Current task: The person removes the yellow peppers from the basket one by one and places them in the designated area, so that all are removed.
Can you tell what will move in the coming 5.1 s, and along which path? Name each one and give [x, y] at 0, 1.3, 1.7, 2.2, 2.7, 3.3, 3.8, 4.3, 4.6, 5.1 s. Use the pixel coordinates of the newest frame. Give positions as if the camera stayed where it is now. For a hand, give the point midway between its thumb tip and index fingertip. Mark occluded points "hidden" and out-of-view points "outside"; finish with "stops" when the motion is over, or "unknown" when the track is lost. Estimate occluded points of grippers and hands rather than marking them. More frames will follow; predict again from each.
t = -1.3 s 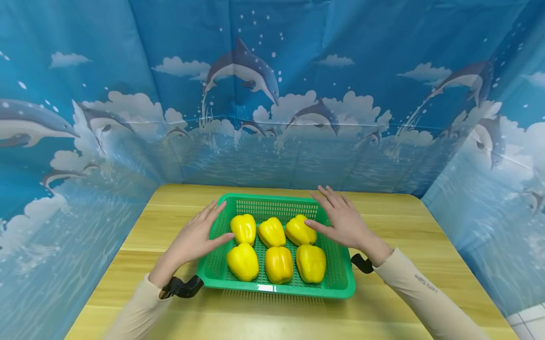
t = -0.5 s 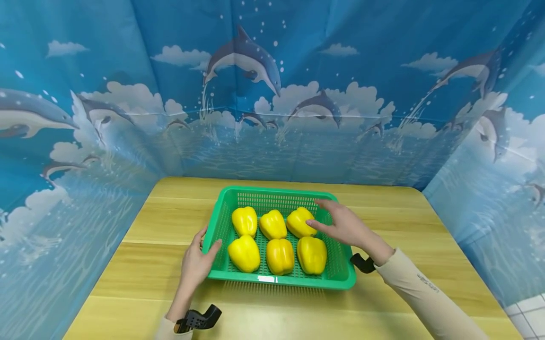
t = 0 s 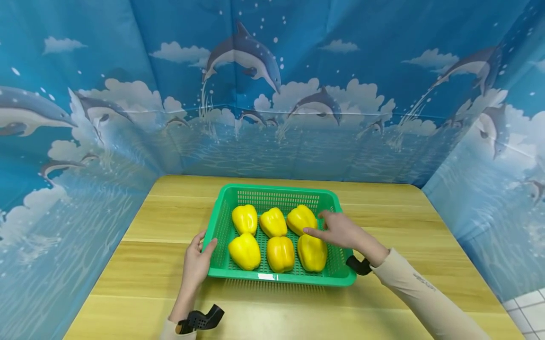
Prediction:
yellow bell pepper: [312, 253] [311, 253] [311, 254] [311, 254] [312, 253] [309, 245] [307, 236] [310, 223] [319, 211] [335, 199]
right hand: [320, 223] [317, 249] [317, 250] [317, 249] [319, 247] [316, 240] [315, 227] [319, 215] [329, 203] [348, 192]

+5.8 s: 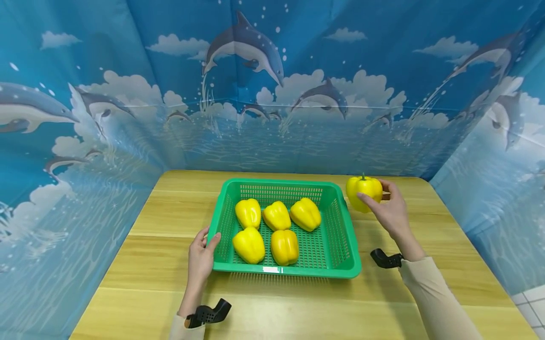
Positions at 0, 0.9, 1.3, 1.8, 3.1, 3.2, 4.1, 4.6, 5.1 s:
yellow bell pepper: [364, 194] [367, 205] [366, 209] [364, 213] stops
right hand: [377, 188] [380, 197] [378, 201] [375, 204] [371, 206] [372, 206] [373, 207] [373, 209] [378, 207]

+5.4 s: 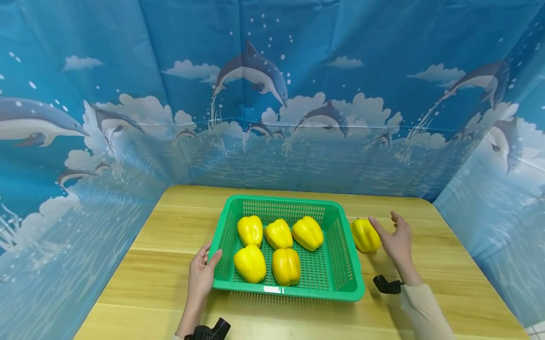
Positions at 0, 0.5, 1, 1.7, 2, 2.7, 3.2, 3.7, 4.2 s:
right hand: [392, 215] [380, 201] [334, 194] [314, 207] [314, 214] [314, 221] [314, 227] [314, 233] [314, 231]

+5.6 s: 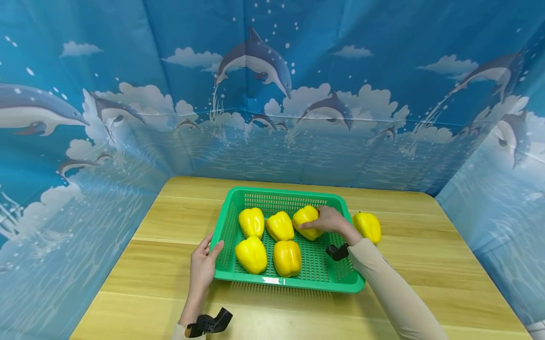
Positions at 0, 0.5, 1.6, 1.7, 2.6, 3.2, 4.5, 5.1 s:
yellow bell pepper: [307, 223] [307, 218] [308, 209] [308, 209] [313, 203] [325, 197] [375, 193] [393, 199]
right hand: [316, 220] [316, 211] [319, 203] [319, 202] [324, 196] [337, 191] [390, 189] [409, 195]

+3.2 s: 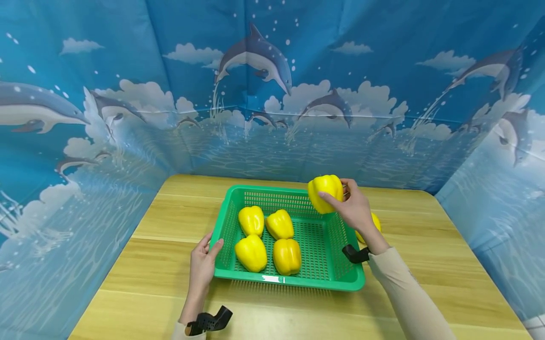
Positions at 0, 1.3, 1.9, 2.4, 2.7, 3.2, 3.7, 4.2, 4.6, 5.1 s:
yellow bell pepper: [325, 194] [376, 190] [393, 195] [398, 203] [400, 207] [397, 214] [396, 217] [395, 219] [394, 220] [393, 223]
right hand: [338, 188] [391, 186] [410, 192] [413, 199] [414, 202] [412, 209] [410, 212] [409, 214] stops

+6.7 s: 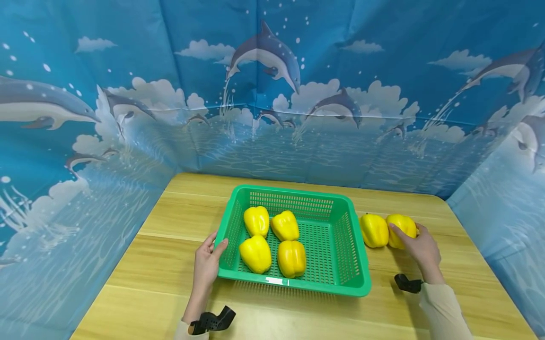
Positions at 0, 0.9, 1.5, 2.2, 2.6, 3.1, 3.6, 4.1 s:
right hand: [416, 226] [415, 226] [416, 227] [416, 229] [417, 227] [413, 211] [399, 202] [373, 200]

